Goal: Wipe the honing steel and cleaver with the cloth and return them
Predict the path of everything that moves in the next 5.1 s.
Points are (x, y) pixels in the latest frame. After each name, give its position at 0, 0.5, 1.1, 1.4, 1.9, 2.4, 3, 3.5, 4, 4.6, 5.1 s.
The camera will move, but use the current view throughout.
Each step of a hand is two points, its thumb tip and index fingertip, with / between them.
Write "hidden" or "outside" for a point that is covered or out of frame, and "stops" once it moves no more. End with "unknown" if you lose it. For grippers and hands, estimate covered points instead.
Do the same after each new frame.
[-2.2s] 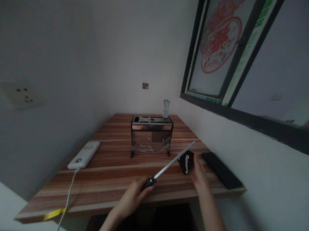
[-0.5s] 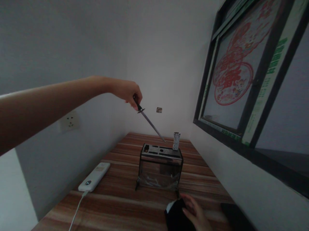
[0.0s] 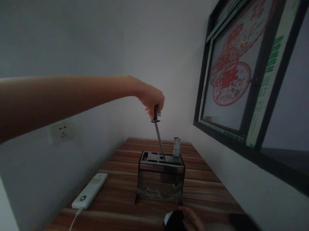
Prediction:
black-handled honing steel: (157, 129) (158, 128) (160, 128) (160, 129) (163, 137) (163, 151) (162, 158) (163, 157) (163, 157) (163, 153) (162, 151)
left hand: (150, 118)/(151, 116) (153, 115)/(154, 113) (157, 117)/(159, 114) (158, 116)/(159, 114) (159, 127)/(162, 126) (160, 145)/(162, 144) (160, 155)/(163, 152) unknown

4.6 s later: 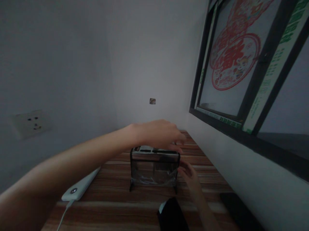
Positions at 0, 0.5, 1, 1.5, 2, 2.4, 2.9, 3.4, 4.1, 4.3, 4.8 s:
black and white cloth: (172, 215) (172, 215) (172, 215) (172, 215) (172, 215) (172, 215) (172, 215) (172, 215) (172, 215) (172, 215) (176, 225)
cleaver with patterned handle: (171, 139) (171, 139) (171, 139) (170, 141) (172, 140) (172, 140) (169, 143) (174, 126) (216, 104) (264, 166) (206, 213)
left hand: (180, 152)/(181, 147) (163, 197)/(162, 204) (158, 198)/(158, 203) (160, 199)/(158, 205) (159, 200)/(157, 205) (159, 200)/(157, 205) (159, 200)/(157, 205) (159, 200)/(157, 205) (159, 201)/(157, 206) (158, 201)/(157, 205) outside
right hand: (179, 168)/(179, 162) (180, 146)/(174, 143) (168, 145)/(163, 149) (167, 140)/(169, 146) (167, 141)/(169, 144) (167, 140)/(170, 143) (170, 133)/(172, 134) (181, 113)/(183, 117) (226, 145)/(227, 139) (233, 214)/(223, 204) outside

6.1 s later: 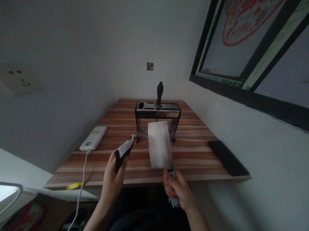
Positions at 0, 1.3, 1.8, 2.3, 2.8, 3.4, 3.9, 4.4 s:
black and white cloth: (125, 151) (161, 154) (160, 158) (154, 150) (141, 126) (155, 147) (158, 154) (158, 151)
cleaver with patterned handle: (161, 150) (155, 138) (153, 140) (148, 137) (156, 151) (151, 134) (152, 139) (154, 137)
left hand: (127, 159)/(129, 148) (162, 166)/(172, 153) (162, 172)/(174, 161) (162, 168)/(168, 152) (151, 138)/(153, 124) (162, 161)/(169, 148) (163, 171)/(173, 160) (163, 167)/(172, 154)
right hand: (165, 174)/(166, 178) (167, 162)/(169, 165) (167, 164)/(169, 167) (166, 167)/(167, 171) (167, 168)/(168, 171) (167, 166)/(169, 170) (168, 170)/(169, 169) (168, 167)/(168, 166)

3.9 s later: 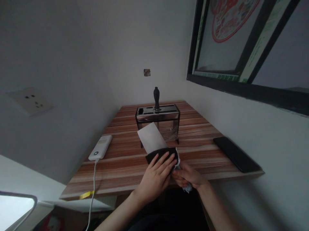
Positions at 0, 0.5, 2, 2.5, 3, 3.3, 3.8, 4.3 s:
black and white cloth: (163, 157) (163, 154) (164, 156) (149, 132) (151, 130) (162, 148) (167, 158) (164, 153)
cleaver with patterned handle: (155, 142) (156, 140) (157, 140) (163, 153) (164, 152) (155, 136) (160, 141) (158, 139)
left hand: (169, 173)/(177, 161) (169, 170)/(176, 156) (170, 169)/(177, 159) (156, 143)/(160, 132) (159, 140)/(163, 129) (168, 161)/(174, 149) (172, 171)/(179, 158) (169, 165)/(176, 154)

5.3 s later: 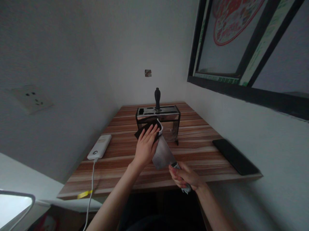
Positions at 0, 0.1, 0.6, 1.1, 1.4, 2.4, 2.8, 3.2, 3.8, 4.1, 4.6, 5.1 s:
black and white cloth: (150, 130) (152, 134) (163, 155) (165, 160) (165, 159) (146, 125) (152, 136) (162, 153) (164, 158) (159, 148) (146, 125) (151, 133)
cleaver with patterned handle: (163, 154) (164, 155) (157, 140) (157, 142) (157, 142) (161, 152) (164, 154) (156, 139) (157, 141) (154, 137) (161, 153) (164, 153)
left hand: (157, 140)/(160, 130) (159, 145)/(163, 134) (170, 168)/(176, 156) (171, 175)/(177, 163) (171, 174)/(177, 161) (153, 134)/(156, 123) (159, 146)/(163, 135) (168, 166)/(174, 154) (171, 172)/(177, 160) (164, 161)/(170, 149) (153, 135)/(156, 125) (158, 143)/(162, 132)

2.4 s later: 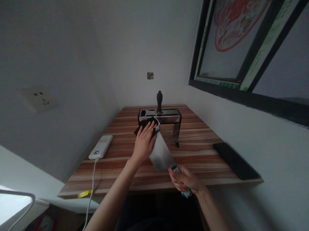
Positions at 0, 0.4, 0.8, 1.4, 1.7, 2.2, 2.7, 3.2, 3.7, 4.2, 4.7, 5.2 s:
black and white cloth: (148, 127) (153, 138) (162, 155) (164, 160) (159, 150) (147, 127) (152, 134) (162, 153) (165, 163) (160, 154) (150, 128) (154, 138)
cleaver with patterned handle: (161, 154) (165, 156) (157, 141) (158, 143) (155, 139) (161, 154) (164, 155) (156, 140) (157, 145) (155, 140) (162, 154) (165, 156)
left hand: (154, 136)/(157, 125) (160, 148)/(164, 137) (168, 168)/(174, 156) (171, 174)/(177, 162) (165, 162)/(171, 151) (154, 137)/(158, 127) (159, 145)/(163, 134) (168, 168)/(174, 155) (171, 178)/(178, 167) (165, 166)/(172, 155) (155, 138)/(160, 129) (161, 148)/(166, 137)

